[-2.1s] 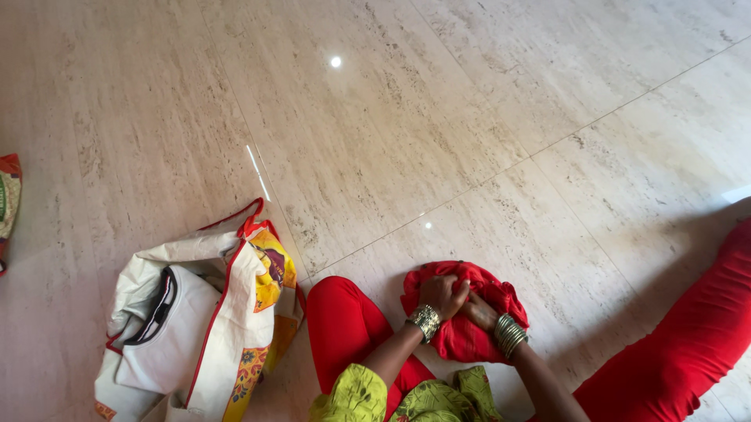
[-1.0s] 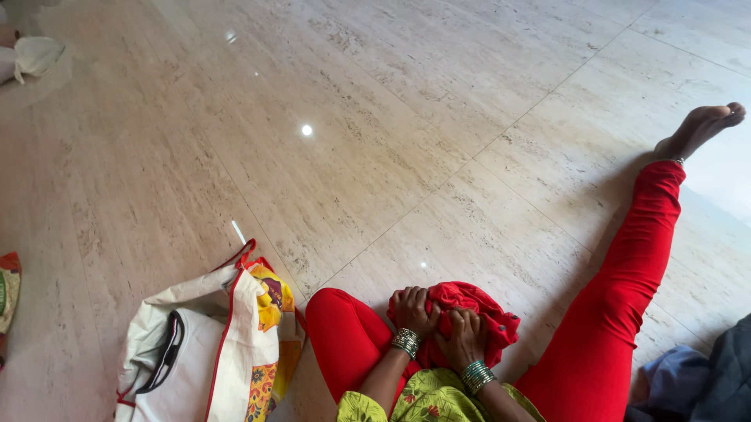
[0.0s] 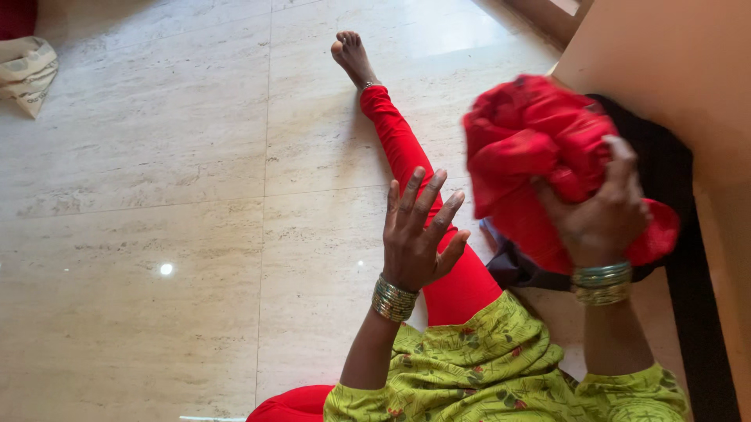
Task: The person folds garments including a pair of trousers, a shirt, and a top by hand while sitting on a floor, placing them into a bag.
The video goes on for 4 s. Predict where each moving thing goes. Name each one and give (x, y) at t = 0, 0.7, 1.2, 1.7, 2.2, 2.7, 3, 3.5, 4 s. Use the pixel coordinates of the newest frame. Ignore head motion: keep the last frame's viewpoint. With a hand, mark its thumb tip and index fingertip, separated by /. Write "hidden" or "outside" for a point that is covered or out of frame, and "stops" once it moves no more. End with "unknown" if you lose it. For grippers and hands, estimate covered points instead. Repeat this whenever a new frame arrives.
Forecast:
red garment: (554, 166) (569, 189) stops
left hand: (466, 231)/(457, 198) (421, 362)/(408, 352) (335, 417)/(323, 415) outside outside outside outside outside outside
right hand: (534, 180)/(606, 147) (502, 203)/(563, 169) (377, 381)/(364, 348) (377, 390)/(366, 364) (376, 387)/(367, 360) (374, 388)/(367, 361) (372, 392)/(364, 364) (372, 395)/(364, 367) (331, 377)/(332, 374)

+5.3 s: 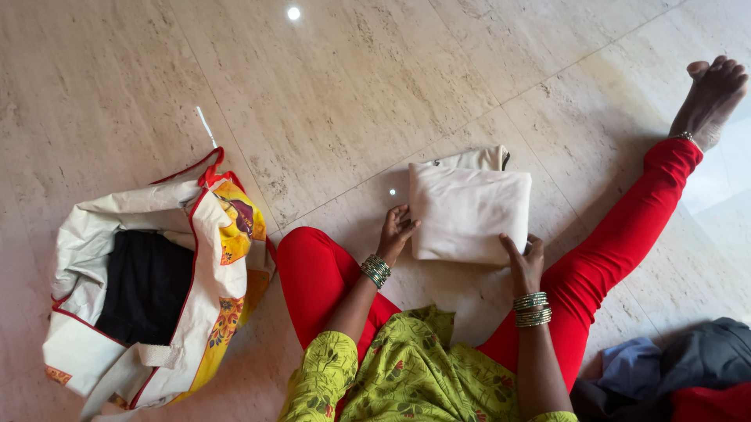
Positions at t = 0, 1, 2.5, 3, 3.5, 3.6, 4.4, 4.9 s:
cream sweatshirt with black trim: (469, 211) (424, 204) (469, 191) (468, 190) (424, 190) (423, 196) (429, 197) (431, 198)
left hand: (418, 222)/(407, 206) (322, 220)/(342, 201) (422, 222)/(416, 192) (428, 215)/(419, 189) (298, 194)/(306, 201) (302, 199)/(301, 212) (331, 191)/(322, 193) (331, 192)/(322, 194)
right hand: (503, 236)/(523, 235) (418, 249)/(439, 221) (470, 229)/(491, 209) stops

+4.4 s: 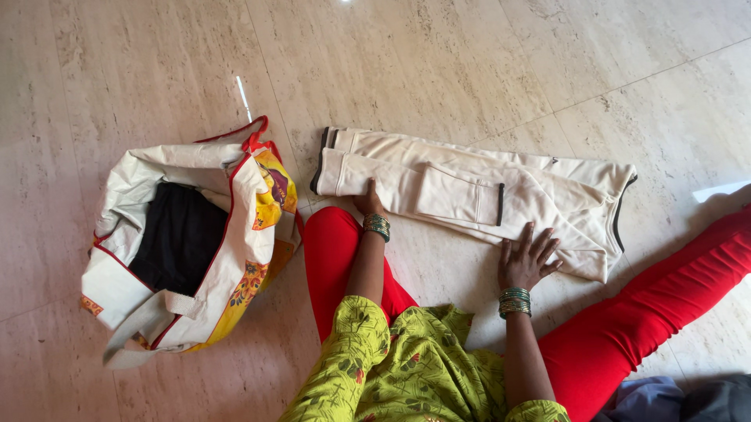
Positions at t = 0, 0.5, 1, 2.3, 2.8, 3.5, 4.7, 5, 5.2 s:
cream sweatshirt with black trim: (472, 197) (474, 197) (476, 197) (477, 188) (485, 170) (483, 168) (480, 163) (488, 158) (487, 157)
left hand: (372, 175)/(362, 176) (371, 176)/(361, 176) (372, 175)/(363, 178) (377, 168)/(364, 168) (365, 148)/(358, 151) (357, 149)/(331, 158) (394, 153)/(397, 116) (399, 153)/(401, 117) (399, 148)/(394, 127)
right hand: (507, 239)/(533, 223) (506, 240)/(533, 223) (507, 240)/(534, 224) (513, 234)/(539, 215) (522, 216)/(551, 197) (526, 214)/(540, 204) (524, 178)/(540, 155) (529, 177)/(570, 134) (529, 175)/(572, 143)

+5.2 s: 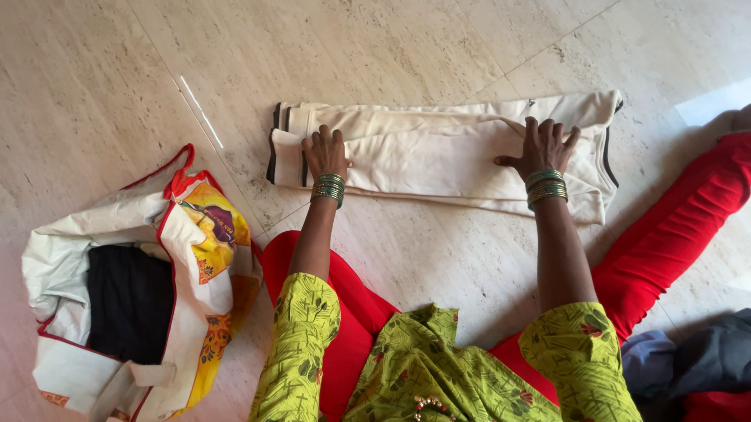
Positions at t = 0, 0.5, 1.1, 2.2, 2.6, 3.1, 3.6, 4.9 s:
cream sweatshirt with black trim: (444, 155) (449, 164) (448, 197) (442, 205) (444, 189) (449, 177) (449, 179) (447, 183)
left hand: (347, 162)/(337, 141) (339, 186)/(343, 187) (338, 224)/(339, 228) (358, 230)/(356, 200) (361, 228)/(356, 189) (365, 218)/(351, 184) (350, 141)/(344, 109) (372, 182)/(354, 160)
right hand: (493, 165)/(531, 122) (524, 175)/(568, 154) (555, 252)/(543, 247) (501, 196)/(495, 182) (502, 89)/(514, 56) (453, 179)/(464, 151) (456, 190)/(468, 161) (460, 202)/(471, 174)

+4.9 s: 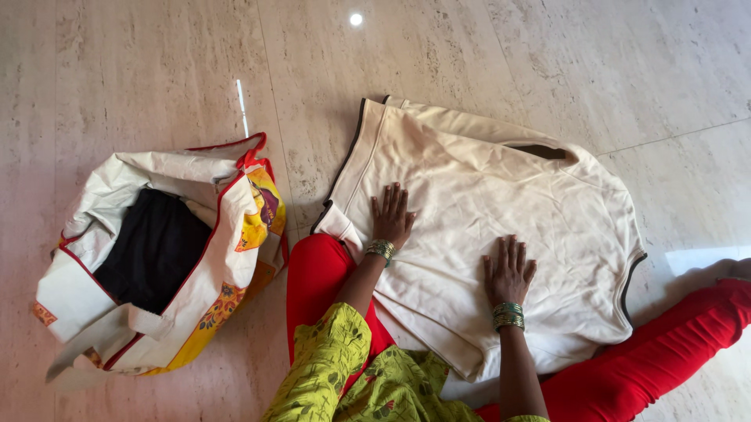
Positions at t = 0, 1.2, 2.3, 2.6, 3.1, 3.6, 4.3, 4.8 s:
left hand: (413, 212)/(405, 187) (427, 241)/(423, 217) (427, 244)/(422, 220) (427, 242)/(421, 218) (427, 237)/(422, 212) (427, 235)/(423, 210) (363, 184)/(356, 170) (358, 188)/(347, 184)
right hand: (488, 256)/(504, 236) (487, 266)/(506, 250) (486, 269)/(505, 253) (488, 268)/(505, 251) stops

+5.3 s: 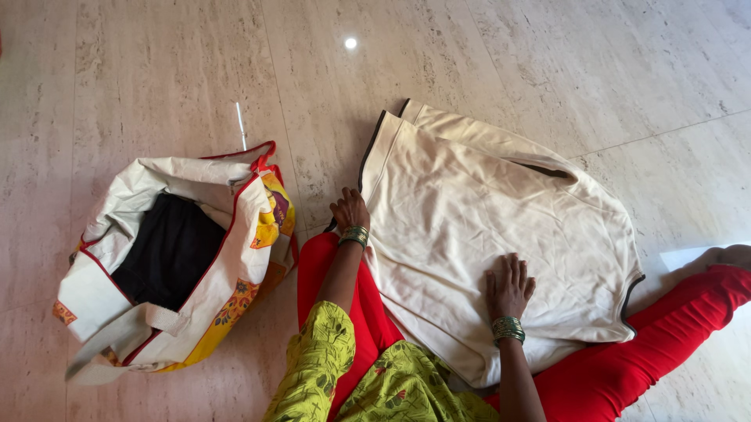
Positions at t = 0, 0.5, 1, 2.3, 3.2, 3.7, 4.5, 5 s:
cream sweatshirt with black trim: (493, 240) (497, 242) (511, 249) (510, 268) (480, 265) (484, 272) (608, 255) (454, 266)
left hand: (358, 201)/(354, 199) (391, 212)/(378, 204) (452, 234)/(451, 234) (450, 282)/(464, 270) (461, 281)/(473, 271) (481, 292)/(492, 284) (421, 318)/(430, 310) (420, 291)/(423, 282)
right hand: (490, 271)/(505, 256) (489, 273)/(505, 258) (488, 274)/(502, 259) (468, 275)/(476, 260) (522, 276)/(535, 267) (531, 280)/(528, 271) (707, 261)/outside (405, 364)/(422, 346)

